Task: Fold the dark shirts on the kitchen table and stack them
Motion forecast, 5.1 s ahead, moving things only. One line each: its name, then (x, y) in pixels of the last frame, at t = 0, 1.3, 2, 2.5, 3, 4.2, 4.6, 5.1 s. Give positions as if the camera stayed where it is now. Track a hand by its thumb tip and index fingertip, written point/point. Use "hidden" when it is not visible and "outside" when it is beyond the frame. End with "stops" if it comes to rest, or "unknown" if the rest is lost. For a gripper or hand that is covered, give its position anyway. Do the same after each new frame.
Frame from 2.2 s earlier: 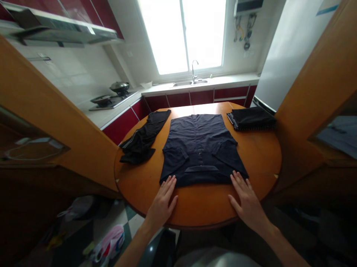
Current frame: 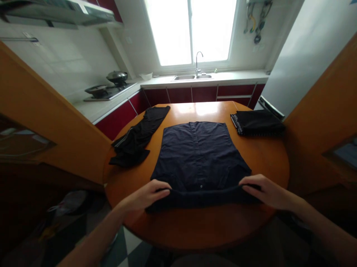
navy button-up shirt: (199, 165) (199, 154) (198, 154) (199, 155) (198, 154) stops
left hand: (171, 192)/(171, 196) (173, 150)/(172, 149) (153, 186)/(154, 186) (147, 180)/(148, 178) (172, 153)/(171, 154) (187, 158)/(185, 147) (175, 154)/(172, 146) (198, 167)/(199, 155)
right hand: (243, 188)/(238, 190) (222, 146)/(222, 146) (248, 176)/(248, 176) (250, 167)/(251, 166) (225, 147)/(224, 149) (216, 150)/(219, 142) (225, 146)/(229, 139) (205, 162)/(205, 151)

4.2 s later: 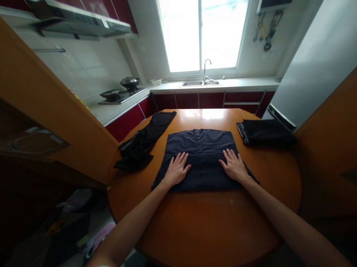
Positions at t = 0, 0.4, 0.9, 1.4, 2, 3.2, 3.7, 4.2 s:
left hand: (190, 166)/(189, 155) (179, 161)/(176, 152) (201, 177)/(203, 163) (165, 155)/(166, 152) (169, 153)/(171, 156) (172, 153)/(173, 153) (199, 176)/(201, 163) (176, 167)/(174, 158)
right hand: (221, 160)/(224, 151) (230, 156)/(235, 148) (209, 172)/(209, 159) (220, 165)/(222, 155) (239, 144)/(236, 143) (233, 150)/(234, 152) (203, 167)/(199, 159) (229, 159)/(230, 150)

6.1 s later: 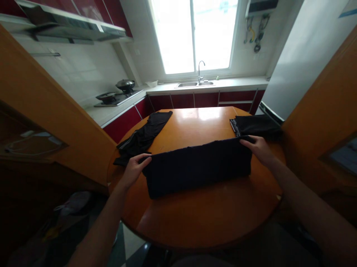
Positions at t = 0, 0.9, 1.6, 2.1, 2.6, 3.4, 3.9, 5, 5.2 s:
left hand: (153, 158)/(153, 158) (160, 151)/(158, 148) (179, 157)/(178, 149) (200, 164)/(200, 154) (168, 164)/(166, 155) (198, 157)/(198, 149) stops
right hand: (239, 141)/(239, 142) (227, 140)/(230, 139) (217, 149)/(218, 142) (200, 159)/(199, 151) (229, 152)/(231, 145) (221, 145)/(225, 139) (204, 153)/(204, 146) (224, 145)/(228, 140) (226, 143)/(229, 137)

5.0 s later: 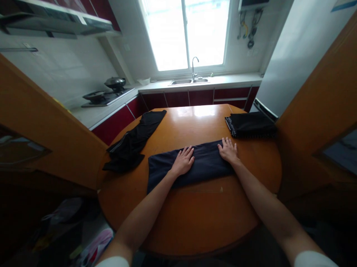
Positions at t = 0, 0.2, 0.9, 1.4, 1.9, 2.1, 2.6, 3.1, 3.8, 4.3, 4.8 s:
navy button-up shirt: (193, 165) (193, 165) (193, 165) (193, 165) (193, 165) (194, 167) (202, 185) (197, 174) (194, 179) stops
left hand: (194, 157)/(194, 149) (194, 157)/(194, 149) (165, 159)/(163, 151) (171, 193)/(174, 174) (156, 188)/(168, 177) (156, 184)/(164, 177) (153, 159)/(153, 156) (168, 150)/(166, 145) (172, 161)/(171, 153) (183, 177)/(182, 163) (191, 166)/(196, 156)
right hand: (220, 144)/(224, 139) (222, 142)/(225, 136) (216, 147)/(219, 141) (220, 175)/(216, 162) (235, 166)/(226, 163) (236, 164)/(229, 162) (237, 141)/(237, 140) (222, 144)/(223, 140) (213, 151)/(215, 144) (203, 171)/(202, 159) (195, 182)/(193, 168)

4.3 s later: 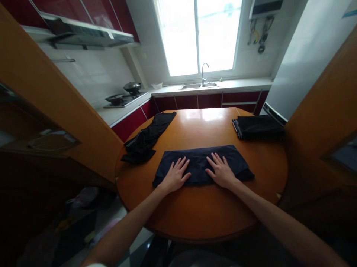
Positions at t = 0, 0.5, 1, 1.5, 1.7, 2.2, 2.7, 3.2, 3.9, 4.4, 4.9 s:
navy button-up shirt: (202, 165) (202, 165) (202, 165) (202, 165) (202, 165) (202, 165) (210, 164) (208, 162) (212, 165) (213, 165) (216, 165)
left hand: (188, 172)/(189, 160) (197, 163)/(202, 154) (209, 166)/(206, 154) (212, 169)/(208, 155) (193, 153)/(190, 145) (163, 173)/(158, 164) (168, 167)/(165, 166) (169, 150)/(168, 143) (220, 167)/(220, 151) (218, 150)/(222, 146) (222, 157)/(227, 150)
right hand: (208, 169)/(208, 157) (200, 177)/(198, 165) (238, 158)/(238, 154) (231, 152)/(233, 148) (205, 153)/(205, 147) (190, 167)/(190, 157) (190, 167)/(190, 157) (191, 154)/(188, 152) (215, 161)/(215, 157) (217, 162)/(215, 154) (232, 165)/(229, 156)

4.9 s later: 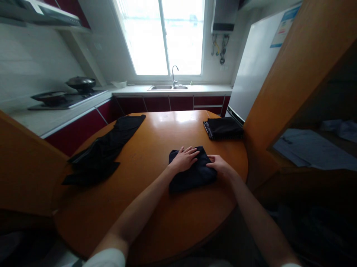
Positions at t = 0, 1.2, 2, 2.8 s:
left hand: (197, 159)/(201, 153) (180, 149)/(180, 151) (187, 158)/(188, 152) (185, 157)/(188, 153)
right hand: (206, 166)/(203, 158) (192, 156)/(195, 150) (194, 157)/(196, 150) (190, 171)/(190, 160)

